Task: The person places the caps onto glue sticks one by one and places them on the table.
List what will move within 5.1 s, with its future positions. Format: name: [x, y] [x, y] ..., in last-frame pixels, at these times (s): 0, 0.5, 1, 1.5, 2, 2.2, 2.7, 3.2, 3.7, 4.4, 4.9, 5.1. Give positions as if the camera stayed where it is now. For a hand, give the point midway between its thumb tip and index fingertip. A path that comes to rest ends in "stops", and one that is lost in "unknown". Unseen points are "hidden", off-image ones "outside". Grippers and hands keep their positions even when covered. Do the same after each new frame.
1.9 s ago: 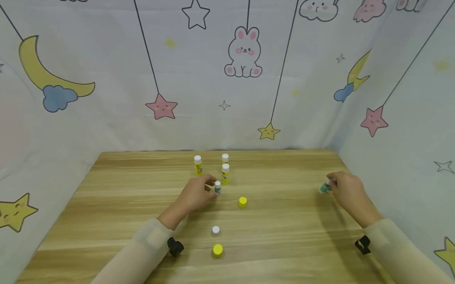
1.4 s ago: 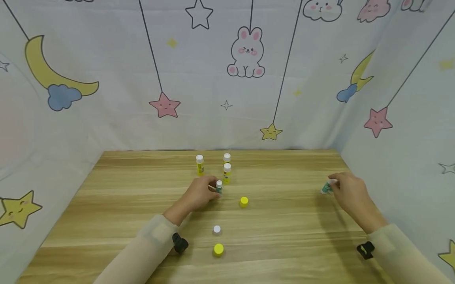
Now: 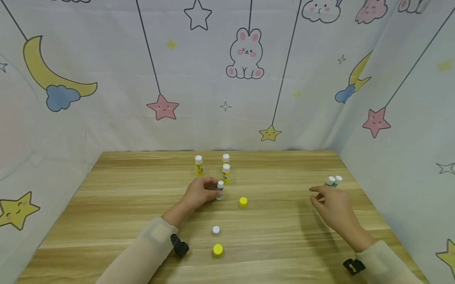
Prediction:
teal glue stick: [220, 190] [219, 189] [214, 191] [209, 193] [202, 194] [201, 194] [201, 196] [201, 197] [200, 198] stops
white glue stick cap: [215, 230] [215, 230] [215, 230] [215, 230] [215, 230] [215, 230] [215, 230] [217, 231] [218, 231] [225, 218] [230, 208] [232, 206]
left hand: [218, 188] [218, 187] [213, 190] [207, 193] [201, 194] [201, 194] [201, 195] [200, 197] stops
right hand: [304, 193] [300, 192] [276, 191] [255, 196] [231, 207] [223, 213] [212, 225] [211, 229] [212, 231] [221, 217] [227, 208] [228, 206]

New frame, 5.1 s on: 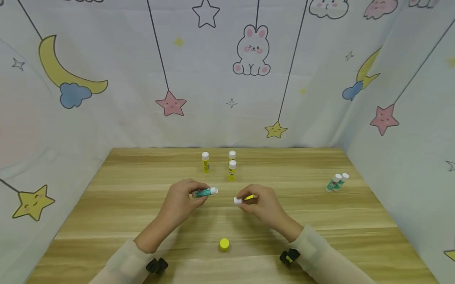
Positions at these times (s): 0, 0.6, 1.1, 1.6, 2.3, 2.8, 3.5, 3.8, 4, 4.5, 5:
teal glue stick: [204, 192] [205, 195] [207, 195] [210, 196] [212, 198] [212, 198] [213, 200] [214, 199] [216, 199] [217, 199] [220, 199]
white glue stick cap: [238, 201] [239, 196] [234, 196] [231, 195] [228, 197] [227, 198] [227, 199] [229, 198] stops
left hand: [206, 193] [206, 195] [207, 196] [211, 197] [213, 198] [214, 199] [215, 201] stops
right hand: [234, 201] [235, 196] [232, 197] [228, 196] [226, 197] [224, 198] [224, 199] [225, 199] stops

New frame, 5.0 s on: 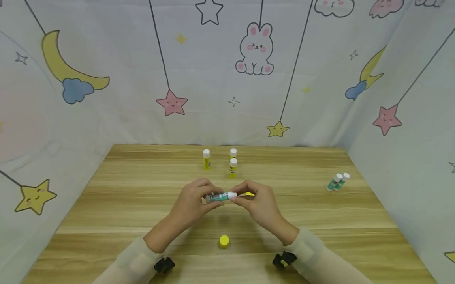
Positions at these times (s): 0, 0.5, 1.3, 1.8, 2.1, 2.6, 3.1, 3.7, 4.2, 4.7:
teal glue stick: [220, 197] [229, 195] [278, 191] [318, 184] [323, 186] [325, 186] [324, 185] [324, 184] [324, 183] [327, 180]
white glue stick cap: [232, 195] [242, 193] [289, 187] [325, 179] [328, 181] hidden hidden hidden hidden [330, 175]
left hand: [219, 198] [215, 197] [200, 192] [199, 191] [198, 191] [197, 192] [197, 191] [196, 188] [197, 183] [199, 171]
right hand: [228, 195] [238, 192] [282, 186] [315, 179] [321, 179] [322, 178] [321, 176] [322, 174] [323, 174] [304, 186]

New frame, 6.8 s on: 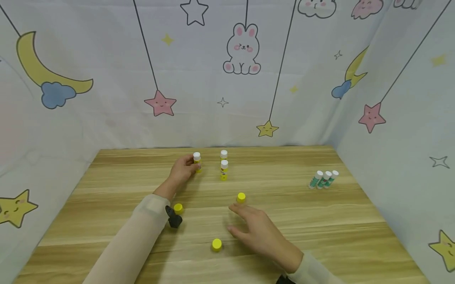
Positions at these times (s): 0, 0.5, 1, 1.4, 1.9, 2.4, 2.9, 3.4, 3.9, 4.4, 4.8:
yellow glue stick: [197, 163] [196, 163] [194, 166] [192, 170] [190, 177] [188, 179] [187, 183] [189, 189] [198, 195] [200, 198] [203, 200]
yellow glue stick cap: [217, 245] [217, 245] [217, 245] [217, 245] [216, 246] [217, 242] [222, 224] [227, 203] [228, 197] stops
left hand: [196, 159] [195, 159] [194, 161] [194, 165] [192, 175] [190, 179] [188, 183] [191, 189] [196, 197] [199, 200] [202, 202]
right hand: [225, 215] [222, 216] [213, 225] [206, 239] [209, 246] [211, 240] [217, 224] [224, 203] [224, 197] stops

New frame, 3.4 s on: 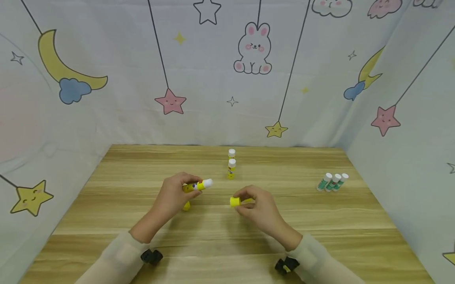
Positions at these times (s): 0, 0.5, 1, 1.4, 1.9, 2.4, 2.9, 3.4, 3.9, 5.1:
yellow glue stick: [198, 186] [206, 193] [208, 196] [211, 198] [213, 199] [216, 199] [218, 200] stops
left hand: [199, 186] [204, 194] [207, 197] [209, 199] [211, 200] [213, 200] [215, 201] stops

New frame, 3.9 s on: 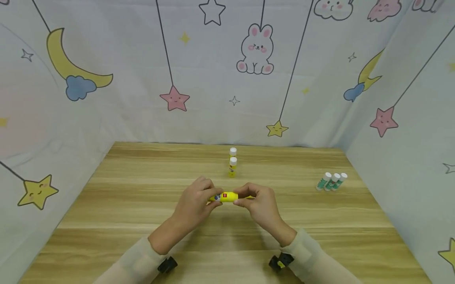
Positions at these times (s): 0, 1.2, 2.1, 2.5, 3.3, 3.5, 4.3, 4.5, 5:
yellow glue stick: [222, 196] [221, 195] [250, 189] [273, 189] [313, 182] stops
yellow glue stick cap: [234, 196] [233, 194] [263, 186] [285, 186] [318, 177] [317, 176] [316, 173] stops
left hand: [219, 198] [219, 195] [212, 189] [208, 188] [206, 191] [206, 191] [206, 189] [207, 189] [211, 186]
right hand: [230, 196] [228, 194] [258, 187] [278, 186] [312, 176] [310, 176] stops

